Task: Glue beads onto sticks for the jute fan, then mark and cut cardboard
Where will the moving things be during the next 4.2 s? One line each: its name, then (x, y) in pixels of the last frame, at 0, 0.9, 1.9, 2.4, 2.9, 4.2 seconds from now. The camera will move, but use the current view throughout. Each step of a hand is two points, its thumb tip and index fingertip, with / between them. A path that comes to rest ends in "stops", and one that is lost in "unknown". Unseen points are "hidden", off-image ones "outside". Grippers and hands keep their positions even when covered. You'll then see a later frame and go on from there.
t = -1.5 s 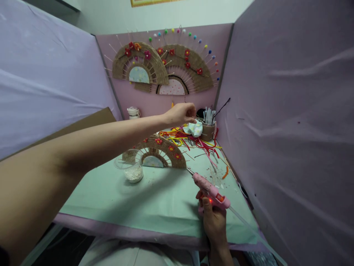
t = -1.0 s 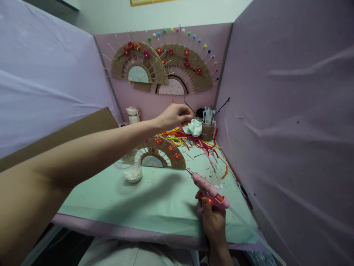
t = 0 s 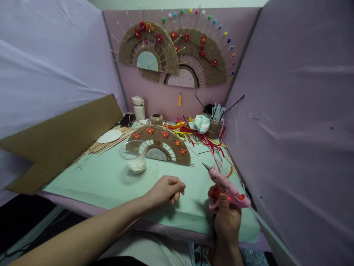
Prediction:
pink hot glue gun: (228, 189) (232, 180) stops
left hand: (189, 184)/(182, 193) (207, 217)/(194, 218) (142, 153)/(141, 149) unknown
right hand: (219, 190)/(211, 192) (227, 181)/(219, 187) (222, 182)/(217, 187) stops

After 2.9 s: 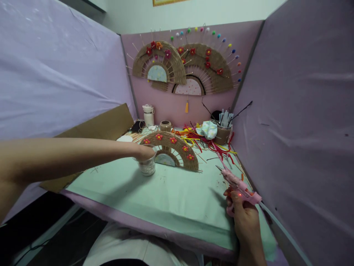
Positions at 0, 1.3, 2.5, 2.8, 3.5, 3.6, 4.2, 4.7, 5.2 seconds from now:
pink hot glue gun: (241, 188) (241, 187) (223, 191) stops
left hand: (148, 163)/(148, 162) (192, 181)/(191, 179) (195, 170)/(192, 170) (194, 171)/(192, 169) stops
right hand: (232, 188)/(227, 193) (232, 188)/(226, 193) (216, 196)/(211, 198) stops

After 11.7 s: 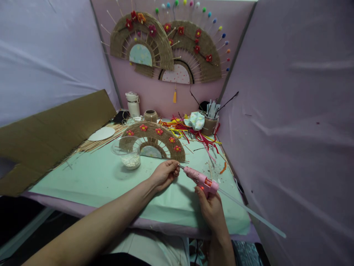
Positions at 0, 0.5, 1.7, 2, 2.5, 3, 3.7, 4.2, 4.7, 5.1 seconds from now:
pink hot glue gun: (201, 181) (201, 181) (202, 180) (202, 180) (211, 182) (202, 172) (192, 174) stops
small white bead: (179, 164) (179, 164) (178, 164) (178, 164) (176, 163) (77, 136) (111, 137) stops
left hand: (181, 162)/(178, 165) (181, 162)/(178, 164) (181, 161)/(178, 165) (180, 162)/(177, 165) (178, 161)/(176, 166) (78, 133)/(81, 138) (113, 135)/(113, 139) stops
right hand: (196, 186)/(191, 185) (196, 185)/(190, 183) (195, 185)/(191, 177) (195, 186)/(190, 179) (203, 188)/(199, 193) (191, 177)/(192, 180) (183, 178)/(185, 182) stops

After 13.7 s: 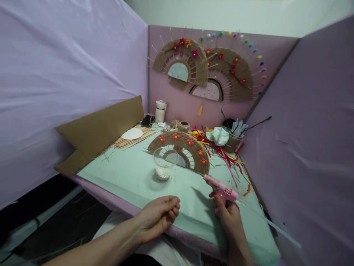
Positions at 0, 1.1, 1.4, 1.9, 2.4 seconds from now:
pink hot glue gun: (221, 189) (240, 197) (238, 197) stops
left hand: (177, 199)/(177, 200) (208, 174)/(208, 172) (209, 175)/(208, 172) (207, 173)/(207, 172) (207, 172)/(206, 173)
right hand: (215, 194)/(211, 196) (232, 201)/(224, 201) (230, 201)/(223, 200) stops

